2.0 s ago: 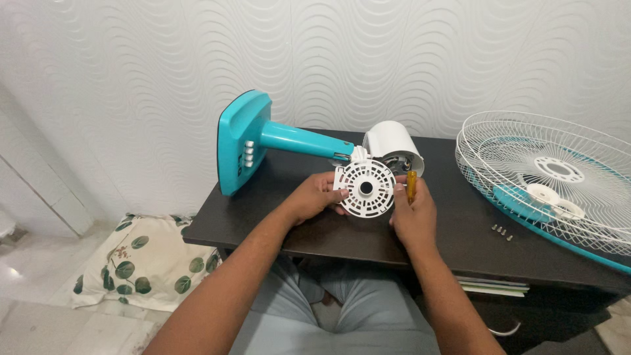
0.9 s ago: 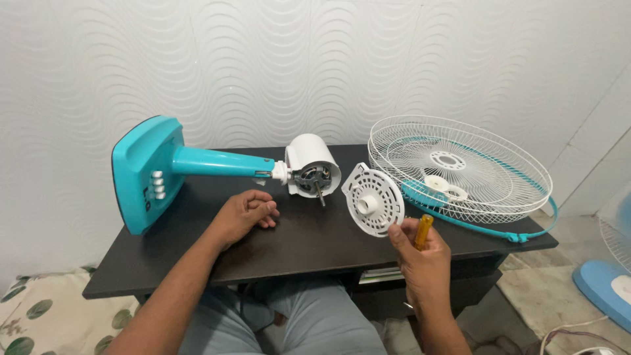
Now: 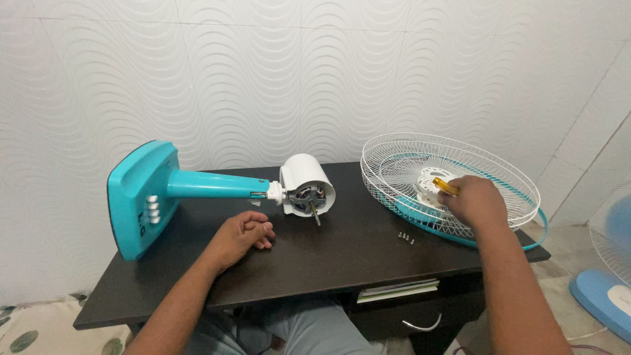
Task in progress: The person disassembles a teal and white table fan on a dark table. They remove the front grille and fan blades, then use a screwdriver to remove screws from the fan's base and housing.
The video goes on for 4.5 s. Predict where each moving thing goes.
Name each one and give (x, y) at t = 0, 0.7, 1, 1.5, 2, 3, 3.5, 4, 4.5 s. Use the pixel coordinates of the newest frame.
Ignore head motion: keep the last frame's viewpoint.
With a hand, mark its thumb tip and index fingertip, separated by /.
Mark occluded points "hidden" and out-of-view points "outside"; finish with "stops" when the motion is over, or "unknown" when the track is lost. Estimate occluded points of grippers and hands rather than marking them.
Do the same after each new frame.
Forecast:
teal table fan body: (195, 185) (195, 185) (195, 185) (195, 185) (195, 185) (195, 179) (163, 187) (147, 195) (147, 190)
white cylindrical motor housing: (307, 181) (307, 181) (307, 181) (307, 181) (307, 181) (291, 182) (276, 202) (264, 209) (263, 217)
yellow screwdriver: (446, 186) (429, 222) (359, 224) (331, 217) (342, 224) stops
left hand: (268, 226)/(266, 223) (257, 212)/(270, 224) (256, 212)/(268, 225) (258, 221)/(267, 219) (250, 204)/(248, 211) (214, 177)/(217, 167) (150, 187)/(186, 174) (129, 201)/(174, 187) (118, 207)/(170, 183)
right hand: (439, 200)/(451, 190) (441, 203)/(426, 193) (358, 213)/(360, 201) (328, 231)/(337, 219) (327, 236)/(336, 214) (324, 239)/(326, 230) (326, 205)/(326, 207) (275, 212)/(311, 210) (270, 224)/(306, 227)

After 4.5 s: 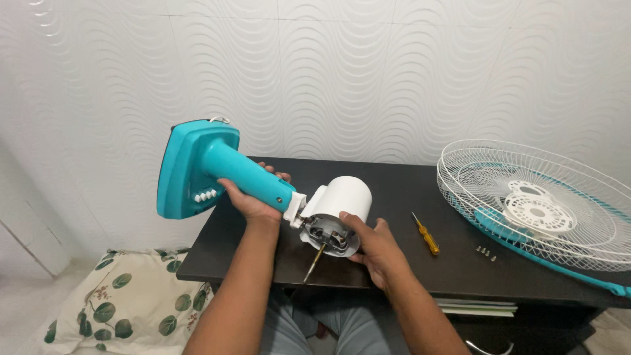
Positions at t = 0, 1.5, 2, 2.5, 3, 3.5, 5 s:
teal table fan body: (237, 170) (230, 169) (232, 172) (233, 173) (234, 174) (234, 176) (258, 164)
white cylindrical motor housing: (340, 209) (370, 191) (545, 140) outside (623, 201) outside (620, 214)
left hand: (214, 182)/(257, 166) (211, 183)/(251, 167) (218, 185)/(252, 165) (222, 189)/(254, 167) (222, 191)/(252, 168) (223, 191)/(251, 167) (260, 162)/(276, 166)
right hand: (346, 217)/(377, 224) (347, 216)/(402, 204) (500, 172)/(597, 182) outside outside outside (355, 215)/(362, 212)

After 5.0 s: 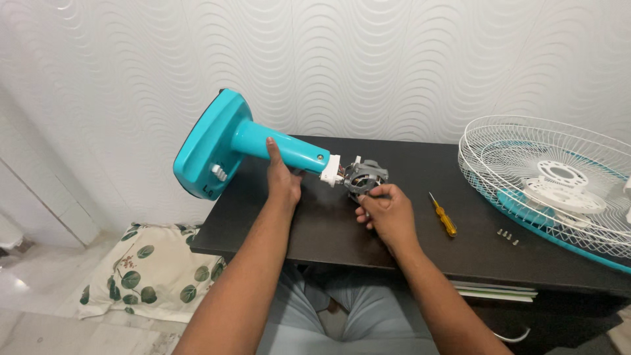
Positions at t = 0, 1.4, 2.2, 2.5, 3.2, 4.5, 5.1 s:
teal table fan body: (264, 144) (285, 138) (349, 148) (350, 150) (329, 171) (346, 166) (345, 165)
dark drawer with metal handle: (511, 330) (511, 330) (511, 330) (511, 330) (511, 330) (506, 318) (514, 338)
left hand: (267, 142)/(284, 146) (250, 179)/(226, 167) (345, 229)/(337, 191) (318, 195)/(310, 171) (291, 147)/(275, 131) (316, 177)/(301, 179) (317, 176)/(300, 181)
right hand: (362, 196)/(370, 193) (399, 181)/(402, 174) (343, 200)/(365, 181) (350, 196)/(374, 176) (356, 206)/(365, 181) (478, 344)/(490, 315) (483, 345)/(493, 343)

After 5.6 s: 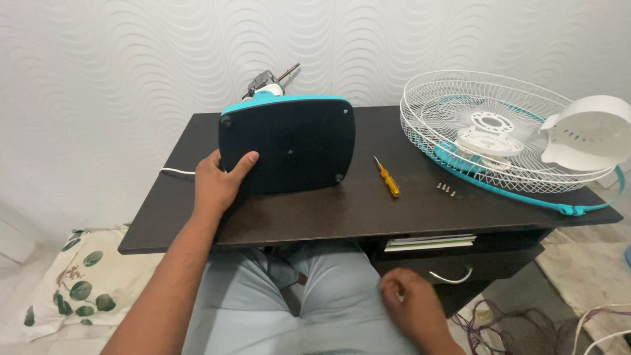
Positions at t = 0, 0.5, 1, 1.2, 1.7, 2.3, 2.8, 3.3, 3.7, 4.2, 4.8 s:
yellow screwdriver: (387, 178) (387, 178) (387, 178) (387, 178) (387, 178) (364, 180) (353, 199) (351, 198) (353, 192) (353, 188) (353, 186)
left hand: (256, 157)/(243, 158) (256, 157)/(245, 159) (253, 155)/(243, 156) (255, 157)/(244, 159) (254, 157)/(242, 155) (254, 157)/(241, 149) (255, 157)/(243, 151) (256, 157)/(243, 151) (267, 176)/(255, 163) stops
right hand: (384, 290)/(386, 288) (354, 330)/(367, 318) (363, 320)/(366, 307) (380, 336)/(372, 332) (372, 222)/(376, 216) (368, 188)/(372, 186) (357, 202)/(356, 206) (354, 203)/(357, 203) (353, 195)/(361, 203) (357, 188)/(359, 200) (352, 187)/(359, 193)

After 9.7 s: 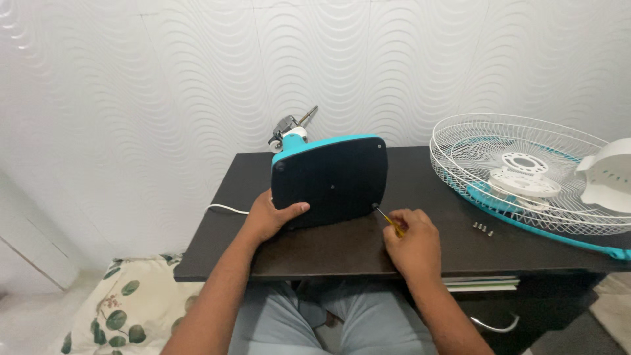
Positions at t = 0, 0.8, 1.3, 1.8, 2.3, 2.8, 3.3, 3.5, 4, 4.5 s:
yellow screwdriver: (394, 224) (398, 223) (395, 223) (391, 220) (394, 224) (399, 204) (392, 201) (390, 199) (389, 198) (384, 198)
right hand: (391, 224)/(393, 214) (392, 225)/(397, 213) (391, 227)/(393, 217) (392, 223)/(395, 219) (388, 224)/(397, 220) (385, 203)/(398, 224) (375, 206)/(386, 216) (375, 206)/(383, 208) (373, 207)/(384, 211) (372, 215)/(385, 212)

